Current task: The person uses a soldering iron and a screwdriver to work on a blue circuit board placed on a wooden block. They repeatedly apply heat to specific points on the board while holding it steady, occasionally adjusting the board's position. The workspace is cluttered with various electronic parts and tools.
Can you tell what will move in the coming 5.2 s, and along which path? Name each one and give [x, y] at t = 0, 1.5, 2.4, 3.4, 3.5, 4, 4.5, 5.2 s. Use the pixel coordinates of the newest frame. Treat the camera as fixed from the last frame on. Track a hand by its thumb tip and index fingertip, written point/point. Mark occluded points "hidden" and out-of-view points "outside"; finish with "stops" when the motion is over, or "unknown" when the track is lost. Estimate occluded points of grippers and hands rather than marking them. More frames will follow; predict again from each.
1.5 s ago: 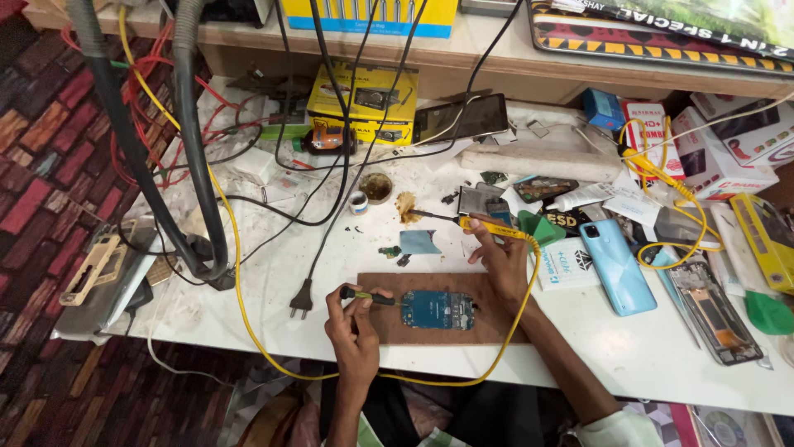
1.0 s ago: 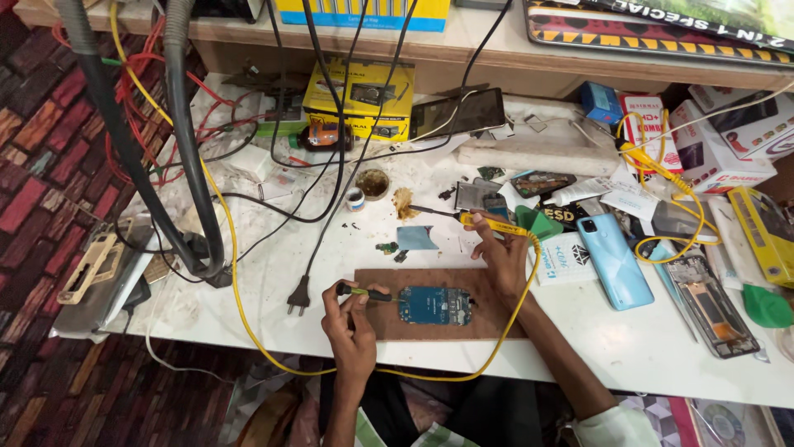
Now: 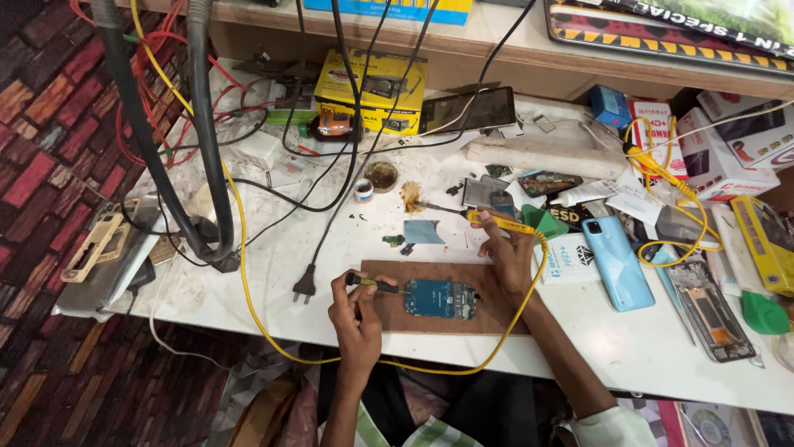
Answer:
yellow soldering iron: [486, 220] [573, 317] [587, 341] [576, 339] [578, 337] [567, 329] [565, 332] [573, 336]
black and green screwdriver: [371, 282] [364, 286] [388, 283] [389, 281] [389, 280] [388, 284] stops
left hand: [369, 285]/[366, 272] [361, 289]/[356, 276] [383, 289]/[376, 273] [385, 283]/[380, 272] [382, 285]/[381, 269] [383, 287]/[381, 276] stops
right hand: [485, 215]/[479, 214] [586, 321]/[568, 314] [596, 334]/[583, 343] [594, 330]/[576, 334] [592, 331]/[575, 334] [581, 323]/[565, 327] [574, 328]/[562, 335] [586, 325]/[570, 337]

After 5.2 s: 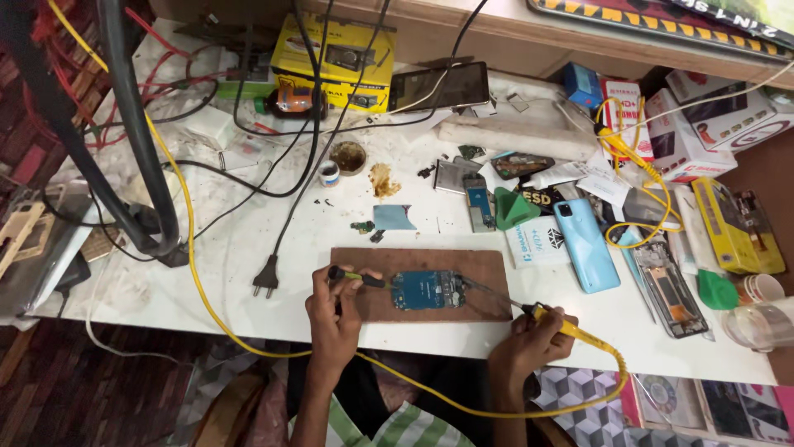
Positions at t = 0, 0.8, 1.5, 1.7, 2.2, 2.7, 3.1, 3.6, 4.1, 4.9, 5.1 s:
yellow soldering iron: [550, 319] [542, 306] [539, 299] [543, 306] [541, 315] [545, 314] [542, 312] [551, 252] [545, 248] [541, 261] [540, 262]
black and green screwdriver: [356, 277] [359, 274] [362, 271] stops
left hand: [353, 279]/[348, 268] [355, 276]/[351, 264] [356, 274]/[352, 262] [360, 270]/[355, 257] [367, 266]/[358, 250] [365, 272]/[353, 261] stops
right hand: [563, 308]/[546, 320] [555, 294]/[541, 307] [546, 283]/[536, 300] [552, 296]/[541, 313] [550, 304]/[538, 317] [555, 305]/[541, 316] [553, 302]/[539, 313] [565, 240]/[553, 249] [551, 235]/[540, 250] [547, 246]/[540, 262] [540, 252]/[538, 261]

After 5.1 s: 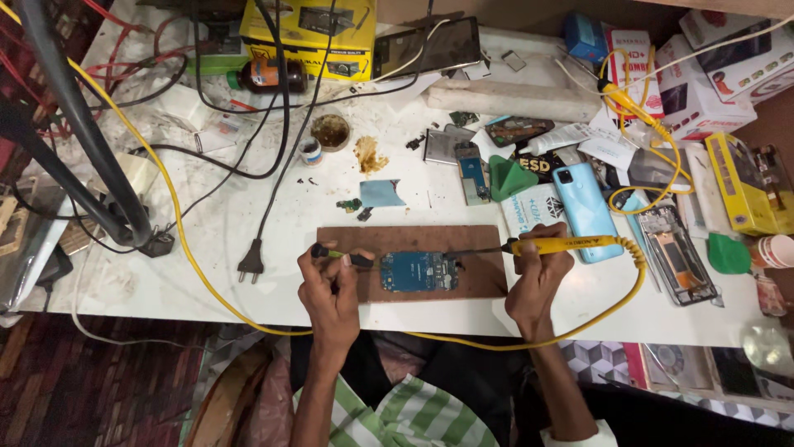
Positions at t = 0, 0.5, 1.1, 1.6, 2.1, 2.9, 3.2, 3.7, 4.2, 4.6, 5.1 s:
yellow soldering iron: [530, 246] [528, 249] [563, 278] [557, 320] [551, 321] [553, 356] [560, 352] [525, 365] [662, 403] [534, 349] [558, 300]
right hand: [529, 235]/[527, 244] [521, 233]/[524, 251] [573, 262]/[560, 280] [568, 306]/[559, 319] [561, 245]/[577, 225] [641, 343]/[605, 308] [604, 284]/[579, 263] [619, 287]/[596, 263] [709, 428]/[696, 415] [537, 373]/[538, 332] [575, 287]/[557, 292]

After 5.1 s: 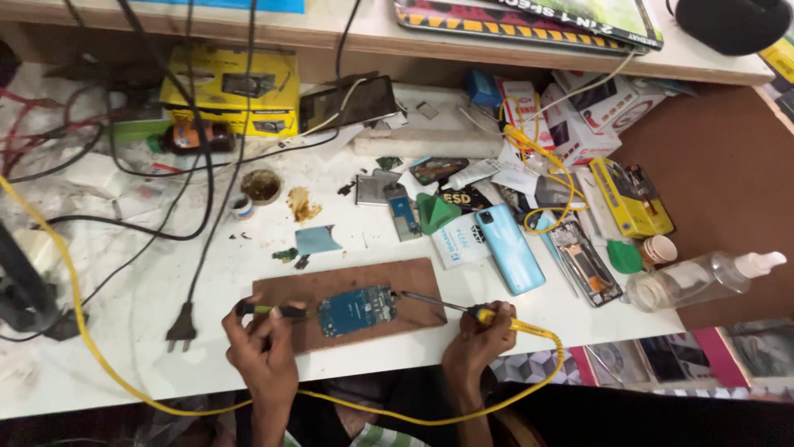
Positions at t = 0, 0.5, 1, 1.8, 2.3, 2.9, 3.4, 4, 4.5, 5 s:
yellow soldering iron: [494, 319] [486, 317] [465, 323] [482, 318] [478, 323] [469, 324] [478, 331] [485, 329] [479, 331] [472, 327]
black and green screwdriver: [273, 310] [270, 311] [254, 314] [265, 318] stops
right hand: [507, 304]/[492, 312] [498, 303]/[485, 310] [478, 308]/[464, 315] [496, 304]/[484, 315] [492, 307]/[477, 322] [479, 308]/[469, 322] [488, 319]/[476, 325] [502, 321]/[493, 326] [491, 315]/[481, 326] [475, 319]/[469, 321]

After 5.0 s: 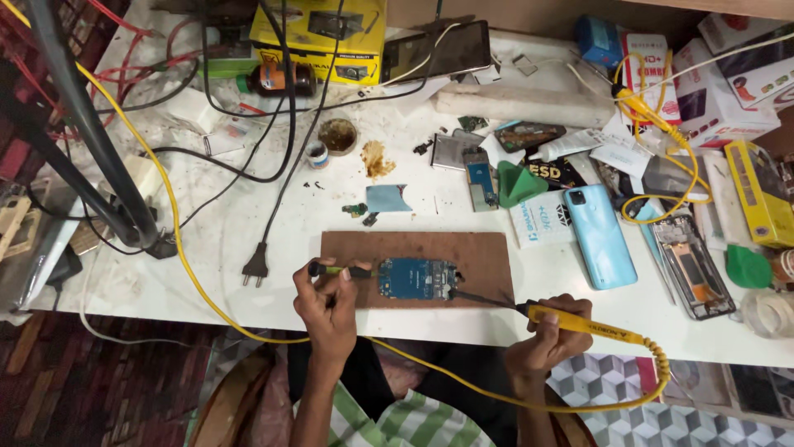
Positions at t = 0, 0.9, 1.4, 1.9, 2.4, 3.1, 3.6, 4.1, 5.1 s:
yellow soldering iron: [550, 317] [559, 300] [547, 293] [522, 196] [450, 180] [443, 182] [469, 182] [574, 333] [545, 332]
right hand: [554, 309]/[546, 309] [573, 293]/[561, 293] [559, 280]/[549, 287] [519, 196]/[522, 194] [442, 183]/[445, 175] [436, 189]/[440, 175] [460, 189]/[464, 174] [595, 330]/[576, 331] [559, 322]/[549, 333]

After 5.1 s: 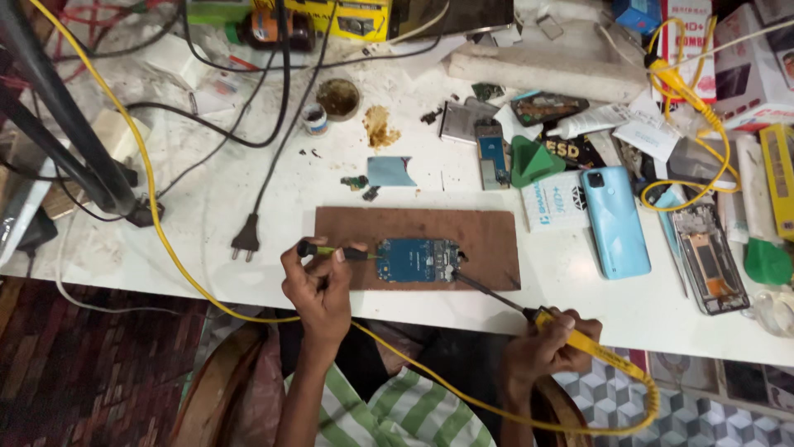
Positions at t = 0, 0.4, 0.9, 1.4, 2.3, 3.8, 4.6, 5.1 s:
yellow soldering iron: [555, 327] [543, 331] [540, 330] [534, 332] [510, 317] [522, 341] [503, 340] [503, 343]
black and green screwdriver: [335, 251] [337, 252] [328, 261] [360, 265] [387, 283] stops
left hand: [338, 252]/[321, 239] [340, 254]/[325, 241] [327, 263]/[317, 249] [349, 300]/[366, 285] [502, 327]/[532, 293] [521, 369]/[549, 340] [510, 362]/[523, 330] [508, 360]/[523, 330]
right hand: [571, 318]/[559, 328] [552, 323]/[546, 326] [547, 316]/[543, 332] [534, 312]/[534, 331] [496, 306]/[511, 304] [477, 319]/[495, 316] [527, 342]/[534, 316] [490, 111]/[506, 68]

